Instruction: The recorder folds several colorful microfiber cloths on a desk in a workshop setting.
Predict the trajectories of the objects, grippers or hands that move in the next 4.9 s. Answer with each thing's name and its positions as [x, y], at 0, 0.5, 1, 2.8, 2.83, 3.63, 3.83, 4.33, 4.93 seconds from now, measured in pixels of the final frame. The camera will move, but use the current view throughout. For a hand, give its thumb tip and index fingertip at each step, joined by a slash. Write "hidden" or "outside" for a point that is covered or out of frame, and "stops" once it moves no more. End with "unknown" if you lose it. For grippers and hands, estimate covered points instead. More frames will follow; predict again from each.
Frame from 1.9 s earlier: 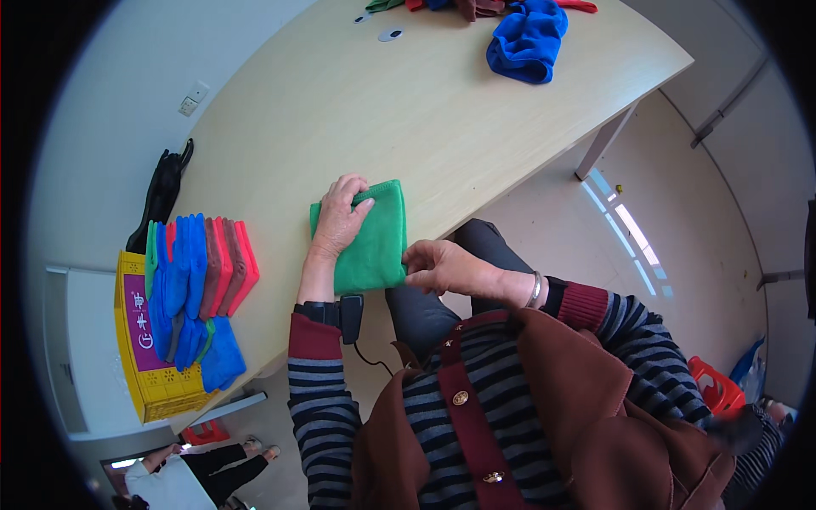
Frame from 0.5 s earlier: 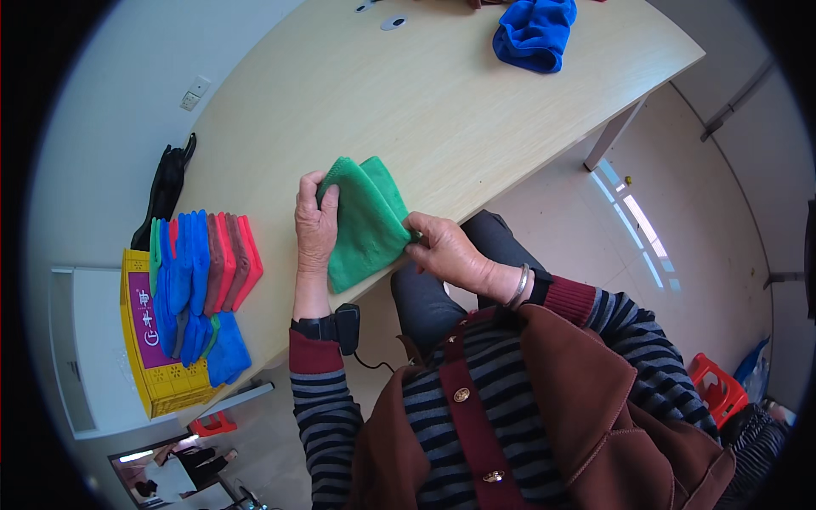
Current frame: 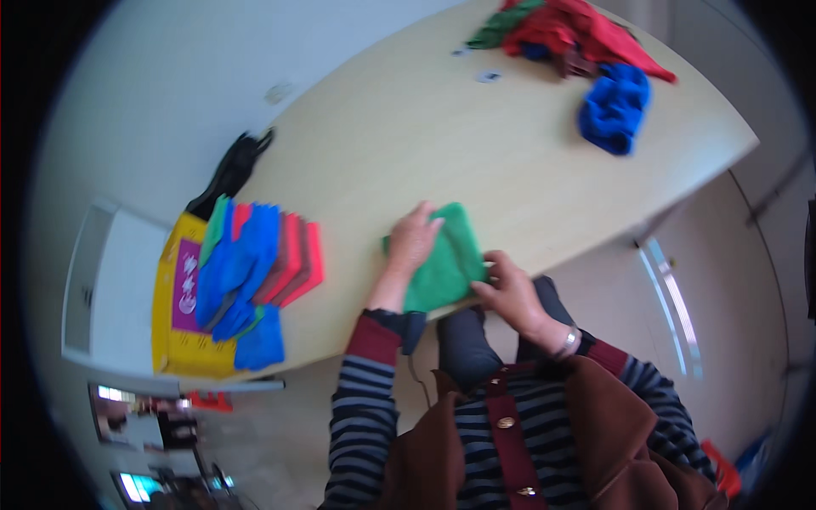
green microfiber cloth: [441, 260] [452, 262] [454, 253] [440, 266] [438, 266] [433, 272] [434, 264] [401, 333] [187, 255]
left hand: [440, 220]/[431, 212] [441, 235]/[422, 232] [435, 227]/[420, 221] [417, 233]/[404, 228] [419, 235]/[407, 227] [417, 309]/[404, 287] [438, 324]/[449, 314] [394, 355]/[402, 337] [172, 273]/[175, 257]
right hand: [477, 284]/[483, 259] [499, 270]/[498, 253] [501, 260]/[499, 244] [478, 254]/[475, 232] [465, 254]/[461, 231] [436, 235]/[433, 202] [429, 244]/[425, 214] [425, 318]/[411, 288] [469, 281]/[459, 262]

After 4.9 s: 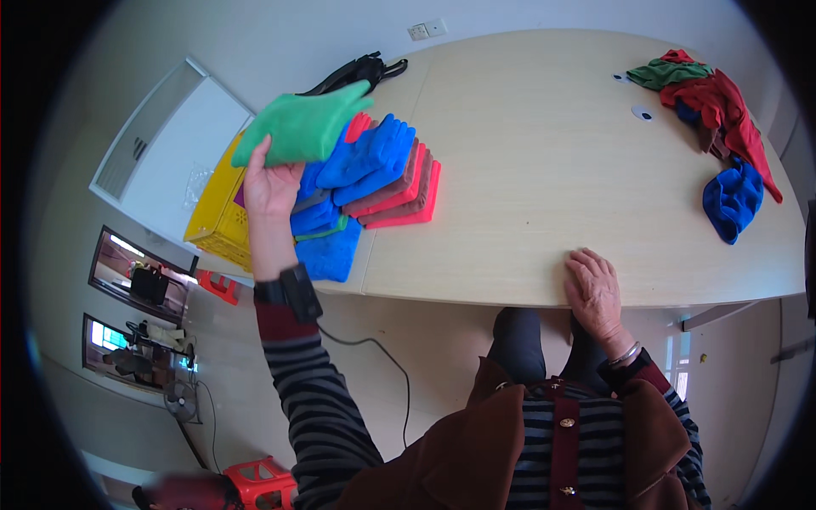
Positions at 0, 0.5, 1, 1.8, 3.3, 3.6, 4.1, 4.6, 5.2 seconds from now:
green microfiber cloth: [303, 126] [359, 144] stops
blue microfiber cloth: [732, 200] [732, 200] [732, 200] hidden [645, 230] [598, 238] [608, 259] [595, 260] [596, 269]
left hand: [273, 138]/[283, 125] [335, 160]/[345, 158] [479, 233]/[478, 236] [500, 253]/[502, 252] [582, 223]/[575, 223] [546, 218]/[548, 217] [561, 286]/[561, 280] [532, 241]/[524, 240] [549, 177]/[545, 172]
right hand: [574, 283]/[574, 261] [573, 280]/[574, 260] [570, 319]/[562, 306] [594, 355]/[593, 344] [590, 260]/[588, 254] [656, 230]/[655, 216] [643, 228]/[631, 207] [646, 259]/[640, 249] [691, 301]/[690, 292]

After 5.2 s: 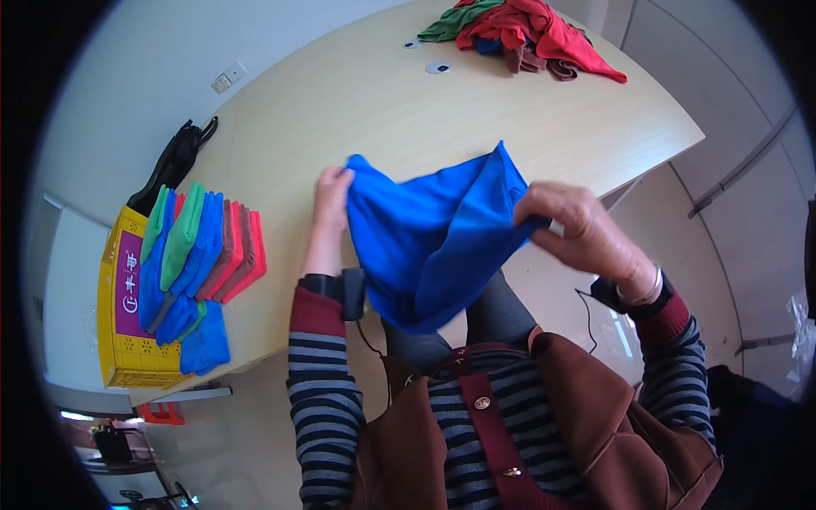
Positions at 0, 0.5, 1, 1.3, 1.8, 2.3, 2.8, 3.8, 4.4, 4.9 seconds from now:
blue microfiber cloth: [433, 240] [403, 90] [418, 199] [423, 207] [415, 243] [412, 251] [401, 227] [411, 155] [366, 163] [366, 134]
left hand: [354, 176]/[351, 173] [164, 136]/[168, 131] [233, 289]/[234, 282] [235, 293]/[236, 287] [377, 184]/[379, 177] [372, 199]/[375, 192] [409, 265]/[404, 250] [327, 303]/[328, 291] [173, 233]/[163, 209] [147, 195]/[140, 181]
right hand: [533, 224]/[522, 217] outside [598, 175]/[594, 172] [600, 178]/[595, 174] [408, 196]/[394, 182] [395, 202]/[380, 181] [371, 147]/[360, 136] [439, 0]/[434, 0] outside outside

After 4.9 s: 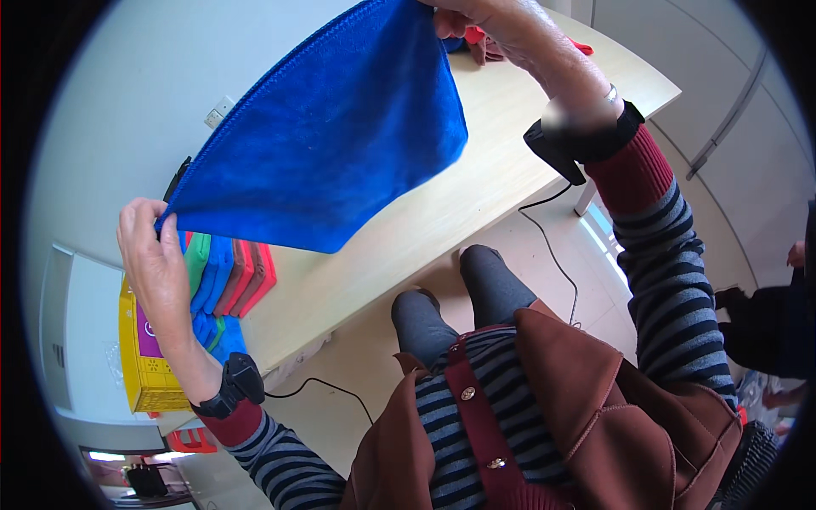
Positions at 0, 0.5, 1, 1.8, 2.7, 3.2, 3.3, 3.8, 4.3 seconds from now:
blue microfiber cloth: [334, 140] [356, 153] [371, 155] [383, 199] [365, 220] [367, 217] [370, 217] [377, 220] [388, 218]
left hand: [163, 216]/[156, 206] [206, 142]/[205, 141] [287, 242]/[287, 233] [299, 269]/[298, 258] [370, 317]/[358, 302] [365, 316]/[357, 302] [364, 315]/[357, 302] [361, 319]/[359, 309] [348, 281]/[345, 274]
right hand: outside [411, 15]/[409, 19] [469, 147]/[461, 140] [467, 251]/[461, 247] [447, 174]/[449, 169] [457, 164]/[454, 160] [463, 168]/[460, 164] [476, 174]/[469, 166] [493, 182]/[488, 176]

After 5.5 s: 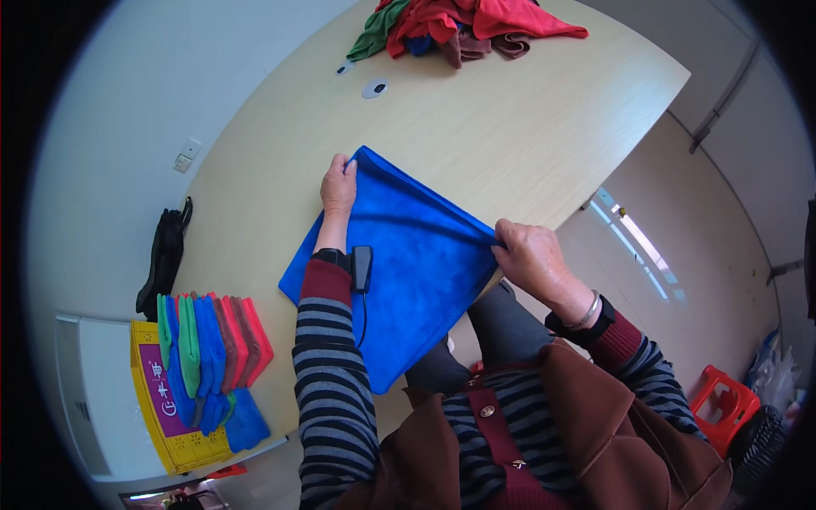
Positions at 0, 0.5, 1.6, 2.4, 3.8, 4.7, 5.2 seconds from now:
left hand: [356, 160]/[349, 164] [365, 188]/[351, 173] [419, 343]/[413, 327] [401, 337]/[392, 315] [401, 364]/[389, 341] [335, 381]/[334, 374] [293, 297]/[297, 300]
right hand: [500, 247]/[505, 243] [500, 244]/[511, 241] [444, 304]/[434, 288] [441, 240]/[433, 210] [455, 283]/[423, 250] [495, 264]/[482, 256] [430, 191]/[433, 189]

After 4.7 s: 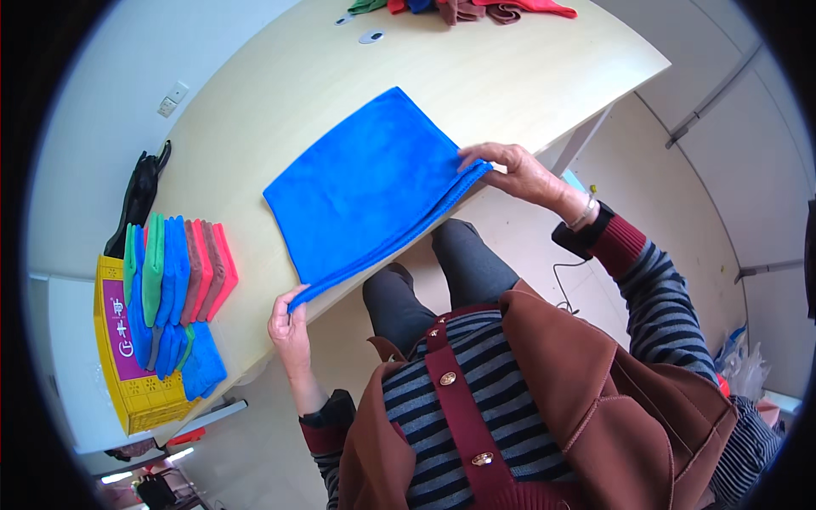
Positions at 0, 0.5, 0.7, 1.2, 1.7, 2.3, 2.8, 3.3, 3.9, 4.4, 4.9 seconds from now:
blue microfiber cloth: [372, 191] [360, 192] [365, 191] [359, 189] [359, 196] [367, 191] [367, 191] [358, 197] [361, 197] [356, 200] [354, 192]
left hand: [300, 301]/[299, 294] [266, 215]/[269, 221] [275, 213]/[278, 220] [290, 248]/[270, 242] [291, 257]/[273, 248] [346, 214]/[328, 189] [308, 229]/[281, 216] [301, 239]/[281, 242] [299, 241]/[293, 239] [287, 244]/[289, 234] [274, 194]/[275, 183]
right hand: [472, 178]/[461, 169] [415, 116]/[417, 118] [413, 116]/[423, 114] [432, 139]/[441, 128] [439, 143]/[442, 127] [353, 212]/[345, 177] [408, 148]/[410, 115] [355, 204]/[350, 169] [403, 178]/[397, 145] [343, 197]/[342, 164] [354, 210]/[344, 181]

